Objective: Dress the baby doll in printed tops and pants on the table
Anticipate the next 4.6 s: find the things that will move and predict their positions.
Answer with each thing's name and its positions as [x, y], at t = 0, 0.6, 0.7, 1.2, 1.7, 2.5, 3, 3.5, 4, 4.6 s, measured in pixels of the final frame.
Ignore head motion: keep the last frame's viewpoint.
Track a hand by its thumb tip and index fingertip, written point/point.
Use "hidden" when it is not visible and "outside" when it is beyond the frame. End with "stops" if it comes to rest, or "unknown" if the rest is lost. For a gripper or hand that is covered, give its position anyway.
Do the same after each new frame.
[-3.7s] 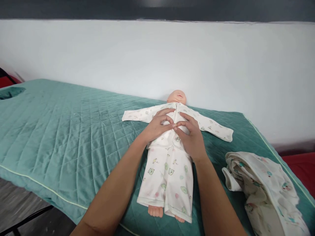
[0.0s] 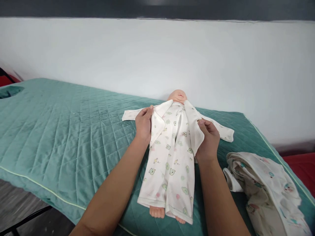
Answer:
white printed baby top: [158, 123] [198, 125] [199, 125] [206, 131] [200, 130] [200, 124] [197, 119] [198, 122] [200, 135] [199, 137]
left hand: [155, 106]/[153, 111] [142, 103]/[140, 111] [141, 103]/[139, 111] [130, 105]/[130, 110] [150, 111]/[146, 106] [145, 113]/[149, 107] [155, 113]/[160, 109] [153, 111]/[156, 106] [152, 115]/[152, 107] [151, 115]/[152, 107]
right hand: [199, 120]/[199, 123] [209, 121]/[210, 124] [212, 121]/[212, 124] [228, 123]/[227, 128] [205, 122]/[211, 120] [204, 134]/[204, 123] [196, 127]/[194, 120] [196, 121]/[198, 114] [197, 121]/[204, 117] [202, 123]/[202, 116]

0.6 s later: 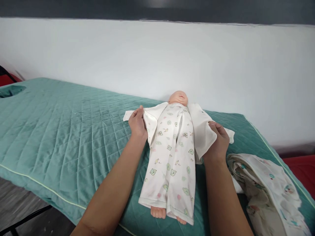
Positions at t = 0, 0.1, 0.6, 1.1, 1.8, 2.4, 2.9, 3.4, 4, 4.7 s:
white printed baby top: [199, 126] [200, 126] [207, 132] [201, 131] [200, 125] [198, 120] [199, 123] [200, 136] [200, 138] [204, 125]
left hand: [144, 104]/[142, 112] [143, 104]/[141, 112] [132, 106]/[131, 110] [151, 112]/[148, 107] [146, 113]/[150, 108] [156, 114]/[161, 110] [154, 112]/[157, 107] [153, 116]/[153, 108] [152, 116]/[153, 108] [150, 113]/[151, 108]
right hand: [210, 122]/[211, 126] [213, 122]/[213, 125] [229, 125]/[227, 130] [206, 124]/[212, 121] [205, 135]/[204, 124] [197, 128]/[194, 121] [197, 122]/[199, 115] [198, 122]/[205, 118] [203, 125]/[203, 117] [152, 112]/[152, 108]

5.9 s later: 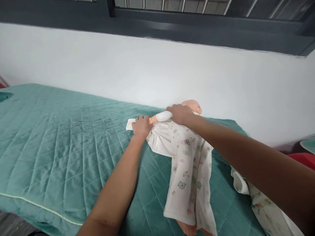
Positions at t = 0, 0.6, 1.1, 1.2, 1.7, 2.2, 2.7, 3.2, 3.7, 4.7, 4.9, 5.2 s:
baby doll: [190, 137] [182, 137] [182, 135] [182, 135] [182, 135] [182, 135] [181, 133] [174, 133] [172, 133] [165, 129] [166, 129] [167, 133]
white printed baby top: [160, 138] [159, 139] [159, 140] [160, 140] [158, 139] [157, 138] [209, 143] [209, 145] [211, 143] [204, 140] [207, 140] [204, 145]
left hand: [151, 123]/[149, 121] [156, 124]/[156, 118] [152, 123]/[153, 118] [152, 123]/[153, 118] [149, 122]/[150, 117] [149, 123]/[149, 118] [202, 124]/[197, 123] [199, 131]/[198, 129] [195, 130]/[196, 128] [190, 121]/[192, 118] [192, 122]/[193, 119] [197, 127]/[196, 122]
right hand: [173, 116]/[169, 114] [165, 121]/[161, 118] [201, 127]/[198, 120] [202, 127]/[198, 120] [204, 126]/[202, 122] [205, 126]/[205, 124] [205, 126]/[204, 125] [204, 126]/[203, 127] [210, 127]/[209, 128] [212, 127]/[212, 127] [213, 125]/[213, 126] [226, 129]/[225, 124]

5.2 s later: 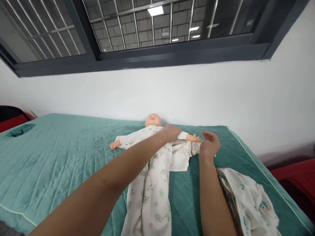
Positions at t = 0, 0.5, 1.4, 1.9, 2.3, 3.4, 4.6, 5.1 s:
white printed baby pants: [149, 184] [149, 184] [145, 179] [144, 186] [146, 193] [147, 194] [148, 190] [146, 194]
left hand: [178, 138]/[178, 133] [151, 130]/[154, 127] [153, 133]/[152, 129] [156, 137]/[151, 139] [148, 147]/[144, 149] [134, 156]/[136, 156] [136, 159]/[137, 160] [137, 160]/[138, 156]
right hand: [205, 138]/[204, 132] [173, 132]/[174, 128] [153, 142]/[157, 129] [152, 146]/[157, 139] [152, 148]/[158, 148] [161, 162]/[173, 171] [161, 162]/[169, 158] [158, 171]/[167, 174]

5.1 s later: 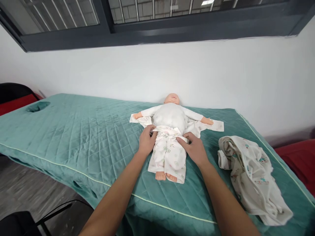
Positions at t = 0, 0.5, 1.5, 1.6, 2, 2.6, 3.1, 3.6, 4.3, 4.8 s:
white printed baby pants: [168, 153] [168, 153] [167, 158] [167, 159] [166, 160] [164, 164] [165, 176] [159, 226] hidden hidden
left hand: [155, 131]/[156, 128] [156, 132]/[157, 132] [156, 143]/[155, 146] [156, 147]/[154, 151] [159, 154]/[157, 146] [161, 172]/[155, 161] [158, 180]/[153, 177] [145, 212]/[137, 207] unknown
right hand: [177, 138]/[183, 141] [175, 140]/[182, 143] [174, 147]/[181, 154] [174, 146]/[181, 150] [173, 154]/[177, 156] [165, 180]/[172, 158] [174, 185]/[176, 174] [165, 224]/[173, 203] unknown

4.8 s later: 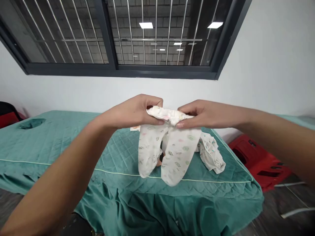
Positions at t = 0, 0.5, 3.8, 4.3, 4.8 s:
white printed baby top: [135, 128] hidden hidden [175, 133] [180, 132]
white printed baby pants: [167, 141] [159, 156] [136, 161] [161, 137] [167, 140]
left hand: [162, 120]/[154, 117] [146, 100]/[131, 106] [142, 148]/[140, 144] [164, 129]/[169, 117] [170, 123]/[171, 119]
right hand: [178, 129]/[182, 128] [192, 117]/[198, 117] unknown

